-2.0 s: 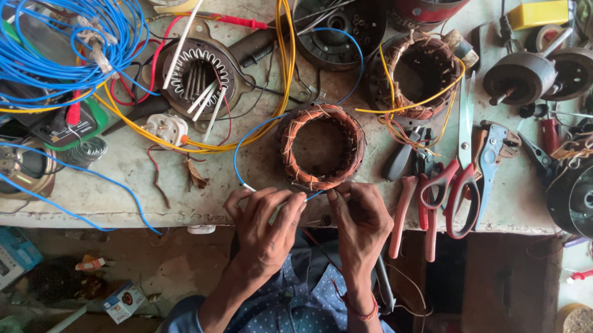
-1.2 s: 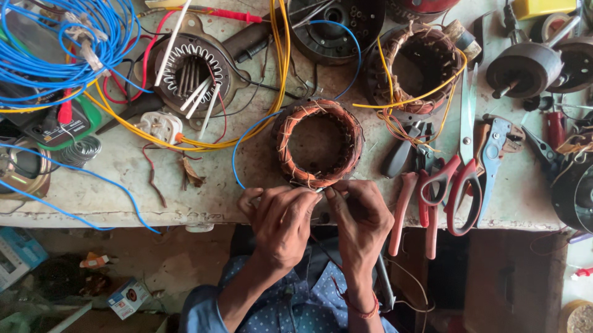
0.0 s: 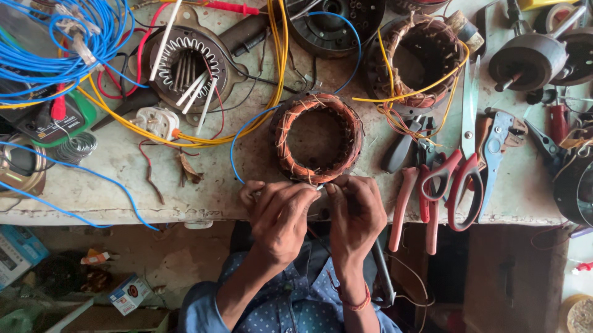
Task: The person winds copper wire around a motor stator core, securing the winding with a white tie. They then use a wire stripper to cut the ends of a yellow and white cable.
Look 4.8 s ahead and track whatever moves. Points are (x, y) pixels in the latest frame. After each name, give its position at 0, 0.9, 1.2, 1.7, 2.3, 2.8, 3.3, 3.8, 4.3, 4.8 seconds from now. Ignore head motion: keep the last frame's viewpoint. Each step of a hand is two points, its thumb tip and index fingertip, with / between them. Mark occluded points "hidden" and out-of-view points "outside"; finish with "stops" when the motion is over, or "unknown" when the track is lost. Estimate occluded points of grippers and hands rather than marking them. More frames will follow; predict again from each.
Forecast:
copper-wound stator: (318, 137) (318, 137) (318, 137) (318, 137) (318, 137) (318, 137) (318, 137) (310, 135) (315, 135) (302, 144)
short blue lead wire: (271, 109) (271, 110) (271, 111) (270, 113) (258, 148) (255, 153) (345, 64) (314, 23) (319, 97) (333, 104)
short white sleeve: (319, 187) (322, 187) (325, 186) (312, 191) (326, 189) (326, 186) (229, 161) stops
left hand: (312, 194)/(312, 190) (317, 194)/(317, 188) (325, 192)/(322, 188) (298, 201)/(293, 191) (297, 217)/(307, 199) (284, 216)/(307, 196) (295, 223)/(299, 192) (323, 196)/(316, 157) (330, 178)/(329, 162) (257, 172)/(279, 155)
right hand: (332, 185)/(338, 182) (331, 187)/(338, 181) (334, 189)/(339, 183) (332, 196)/(338, 185) (325, 196)/(315, 198) (326, 193)/(315, 203) (361, 192)/(348, 197) (316, 49)/(325, 7) (370, 126)/(375, 108) (373, 177)/(431, 156)

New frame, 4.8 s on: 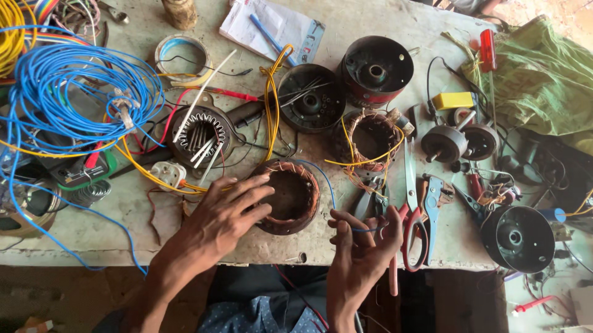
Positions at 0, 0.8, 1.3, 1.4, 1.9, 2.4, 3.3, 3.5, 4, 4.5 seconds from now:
short blue lead wire: (310, 165) (252, 166) (295, 171) (285, 158) (291, 152) stops
left hand: (245, 219)/(266, 204) (298, 213)/(311, 198) (275, 161)/(268, 159) (262, 152)/(256, 151) (289, 198)/(296, 191) (289, 232)/(306, 221) (295, 227)/(310, 218) (297, 232)/(311, 219) (306, 231)/(311, 217) (303, 229)/(313, 215)
right hand: (343, 223)/(386, 206) (342, 216)/(339, 213) (323, 230)/(325, 224) (321, 233)/(324, 225) (321, 232)/(322, 230) (314, 238)/(317, 234) (318, 232)/(321, 227) (318, 232)/(318, 229) (320, 229)/(311, 228) (310, 235)/(322, 225)

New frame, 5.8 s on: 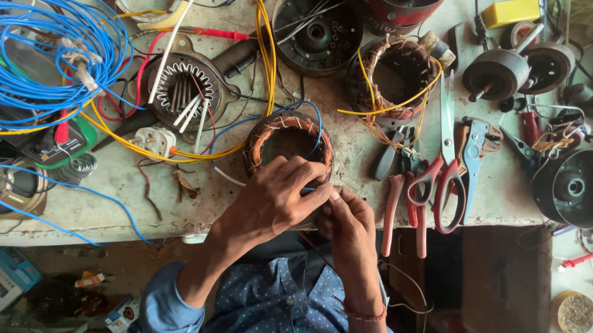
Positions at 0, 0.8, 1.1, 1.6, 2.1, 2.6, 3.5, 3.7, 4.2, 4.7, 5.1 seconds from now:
left hand: (317, 197)/(327, 180) (316, 195)/(327, 178) (314, 196)/(327, 180) (316, 197)/(324, 180) (316, 196)/(326, 179) (315, 199)/(329, 179) (322, 199)/(333, 182) (323, 196)/(331, 182) (313, 196)/(326, 180) (306, 193)/(321, 179) (305, 194)/(321, 179)
right hand: (334, 193)/(323, 195) (336, 192)/(325, 196) (329, 202)/(338, 192) (332, 198)/(322, 199) (331, 195)/(324, 195) (329, 202)/(336, 193) (338, 196)/(343, 188) (340, 199)/(339, 193) (329, 201)/(337, 192) (319, 195)/(320, 194) (321, 194)/(316, 195)

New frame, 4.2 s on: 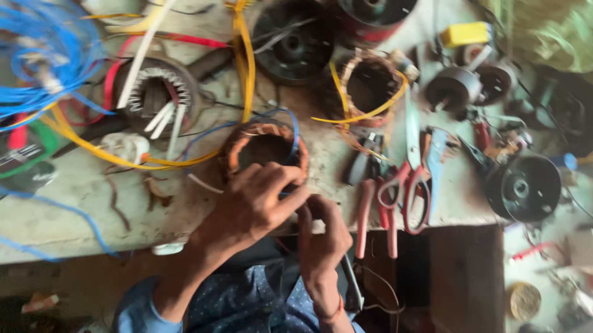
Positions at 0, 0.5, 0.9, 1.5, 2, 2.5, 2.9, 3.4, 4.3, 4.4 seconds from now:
short blue lead wire: (276, 111) (272, 110) (272, 109) (273, 111) (275, 113) (284, 109) (295, 106) (294, 108) (275, 113) (275, 114)
left hand: (291, 202)/(304, 185) (283, 198)/(298, 185) (283, 200)/(298, 185) (287, 199)/(300, 184) (295, 197)/(304, 187) (310, 196)/(312, 190) (316, 194)/(316, 188) (316, 196)/(314, 189) (302, 207)/(313, 187) (298, 207)/(305, 188)
right hand: (305, 206)/(314, 198) (296, 201)/(297, 200) (298, 200)/(293, 201) (304, 204)/(309, 197) (311, 200)/(312, 193) (335, 190)/(325, 188) (336, 181)/(337, 170) (329, 177)/(329, 170) (325, 201)/(319, 193) (324, 203)/(316, 197)

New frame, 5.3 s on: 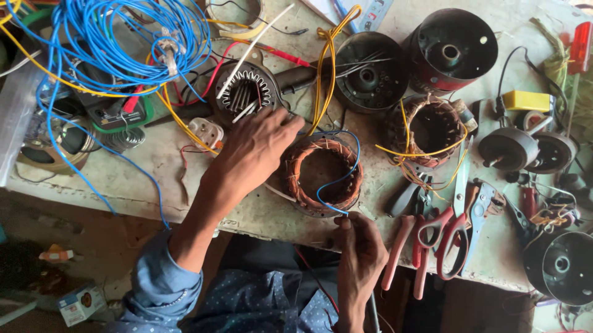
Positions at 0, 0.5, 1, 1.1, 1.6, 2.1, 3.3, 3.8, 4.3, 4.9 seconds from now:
copper-wound stator: (322, 173) (322, 173) (322, 173) (322, 173) (322, 173) (322, 173) (324, 174) (332, 192) (335, 196) (337, 198)
short blue lead wire: (341, 130) (341, 132) (338, 132) (338, 132) (337, 131) (336, 135) (340, 133) (330, 137) stops
yellow wire bundle: (315, 124) (315, 124) (315, 124) (315, 124) (315, 124) (315, 124) (330, 96) (298, 67) (293, 95) (288, 123)
left hand: (275, 143)/(296, 121) (263, 145)/(275, 123) (273, 132)/(266, 123) (270, 128)/(262, 124) (281, 139)/(282, 130) (277, 124)/(278, 116) (334, 124)/(316, 101) (310, 74)/(294, 64) (301, 72)/(283, 71) (348, 210)/(363, 201)
right hand: (346, 223)/(345, 215) (347, 222)/(346, 215) (348, 222)/(346, 215) (347, 223)/(346, 216) (347, 222)/(347, 215) (346, 223)/(347, 216) (306, 223)/(336, 192) (320, 229)/(342, 213) (326, 237)/(349, 219) (350, 242)/(376, 218)

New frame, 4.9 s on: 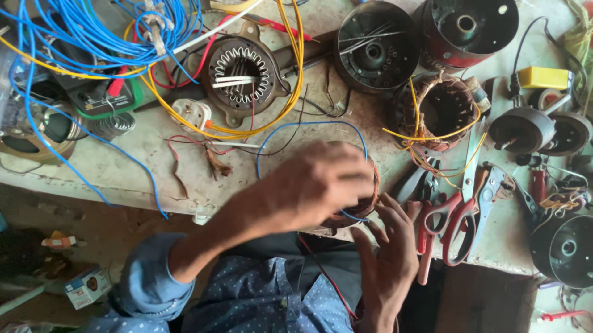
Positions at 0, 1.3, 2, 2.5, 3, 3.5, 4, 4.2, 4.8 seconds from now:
short blue lead wire: (335, 122) (336, 122) (336, 119) (337, 118) (339, 119) (338, 119) (334, 126) (332, 127) (326, 134)
left hand: (353, 197)/(368, 188) (341, 221)/(359, 212) (344, 221)/(361, 206) (345, 219)/(360, 204) (353, 207)/(358, 196) (364, 216)/(365, 202) (348, 200)/(343, 193) (352, 210)/(352, 200) (247, 156)/(257, 137)
right hand: (354, 230)/(381, 205) (373, 228)/(372, 218) (371, 223)/(371, 223) (371, 221)/(379, 224) (360, 217)/(370, 207) (363, 213)/(368, 208) (379, 216)/(383, 209) (367, 221)/(379, 208) (398, 232)/(398, 228)

